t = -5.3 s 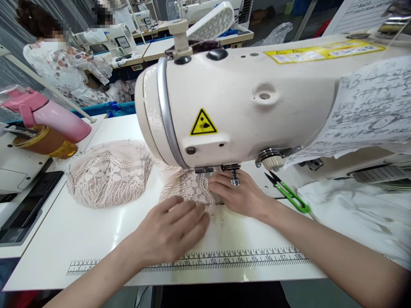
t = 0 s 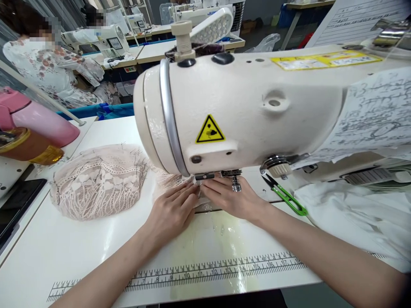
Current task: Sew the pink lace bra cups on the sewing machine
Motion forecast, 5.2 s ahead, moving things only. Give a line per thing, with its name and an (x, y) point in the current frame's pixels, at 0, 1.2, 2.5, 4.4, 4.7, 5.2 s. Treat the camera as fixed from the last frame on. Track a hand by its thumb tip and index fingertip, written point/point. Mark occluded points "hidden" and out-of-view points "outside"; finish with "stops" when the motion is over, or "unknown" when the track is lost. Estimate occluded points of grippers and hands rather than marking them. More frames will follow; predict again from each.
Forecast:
left hand: (195, 200)/(198, 199) (192, 200)/(201, 184) (197, 198)/(204, 188) (194, 197)/(199, 182) stops
right hand: (217, 186)/(205, 186) (210, 191)/(205, 196) (222, 185)/(204, 184) (212, 190)/(206, 196) (216, 188)/(207, 194) (221, 188)/(203, 187)

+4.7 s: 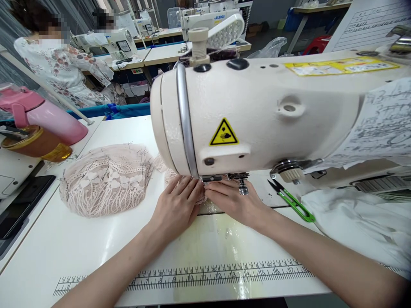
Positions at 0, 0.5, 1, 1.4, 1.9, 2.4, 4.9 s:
pink lace bra cup: (186, 182) (187, 181) (185, 180) (185, 181) (185, 180) (185, 180) (177, 167)
left hand: (199, 198)/(205, 182) (201, 198)/(206, 182) (201, 197)/(208, 184) (197, 199)/(205, 188) (198, 197)/(204, 185) (197, 197)/(205, 184) (135, 195)/(143, 189)
right hand: (221, 190)/(212, 195) (226, 191)/(208, 189) (224, 188)/(209, 185) (210, 200)/(205, 190) (211, 196)/(203, 190) unknown

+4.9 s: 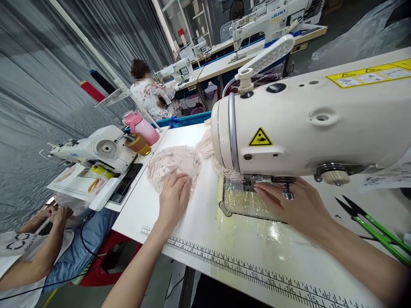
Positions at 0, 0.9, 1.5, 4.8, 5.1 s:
pink lace bra cup: (173, 169) (235, 227) (236, 212) (235, 194) (235, 194)
left hand: (189, 182)/(194, 180) (251, 227)/(251, 216) (250, 215)/(253, 190) (238, 203)/(255, 191) (236, 203)/(254, 192)
right hand: (261, 188)/(259, 187) (267, 197)/(252, 200) (268, 194)/(255, 197) (257, 203)/(248, 207) (255, 204)/(248, 207)

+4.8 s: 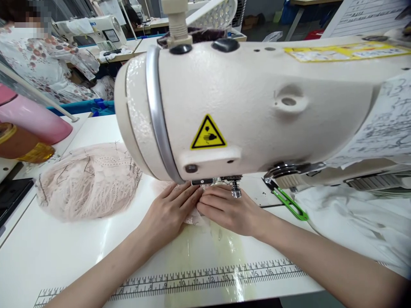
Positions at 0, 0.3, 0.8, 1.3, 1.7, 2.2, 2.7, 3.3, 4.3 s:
pink lace bra cup: (185, 198) (184, 198) (184, 196) (183, 194) (183, 192) (183, 190) (184, 188) (180, 187) (179, 184)
left hand: (189, 206)/(205, 188) (187, 206)/(204, 190) (180, 205)/(201, 189) (181, 204)/(200, 186) (188, 202)/(200, 185) (191, 202)/(199, 182) (192, 200)/(200, 184) (189, 202)/(201, 192) (185, 198)/(194, 190)
right hand: (208, 201)/(200, 207) (206, 203)/(199, 207) (201, 205)/(195, 207) (204, 200)/(198, 204) (209, 195)/(200, 200) (213, 191)/(203, 195) (212, 192)/(204, 189) (214, 190)/(204, 189) (207, 193)/(201, 196)

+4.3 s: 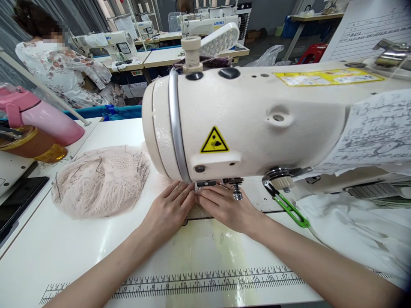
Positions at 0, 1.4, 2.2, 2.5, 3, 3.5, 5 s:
pink lace bra cup: (183, 187) (179, 188) (183, 187) (188, 197) (184, 196) (181, 195) (188, 201)
left hand: (188, 200)/(197, 193) (194, 200)/(201, 189) (185, 196)/(193, 189) (184, 205)/(185, 211) (194, 212)/(194, 217) (193, 216)/(204, 203) (194, 213)/(205, 189)
right hand: (209, 196)/(204, 199) (228, 192)/(206, 188) (212, 193)/(204, 193) (206, 202)/(201, 202) (203, 219)/(203, 219) (208, 215)/(202, 218) (205, 212)/(203, 216)

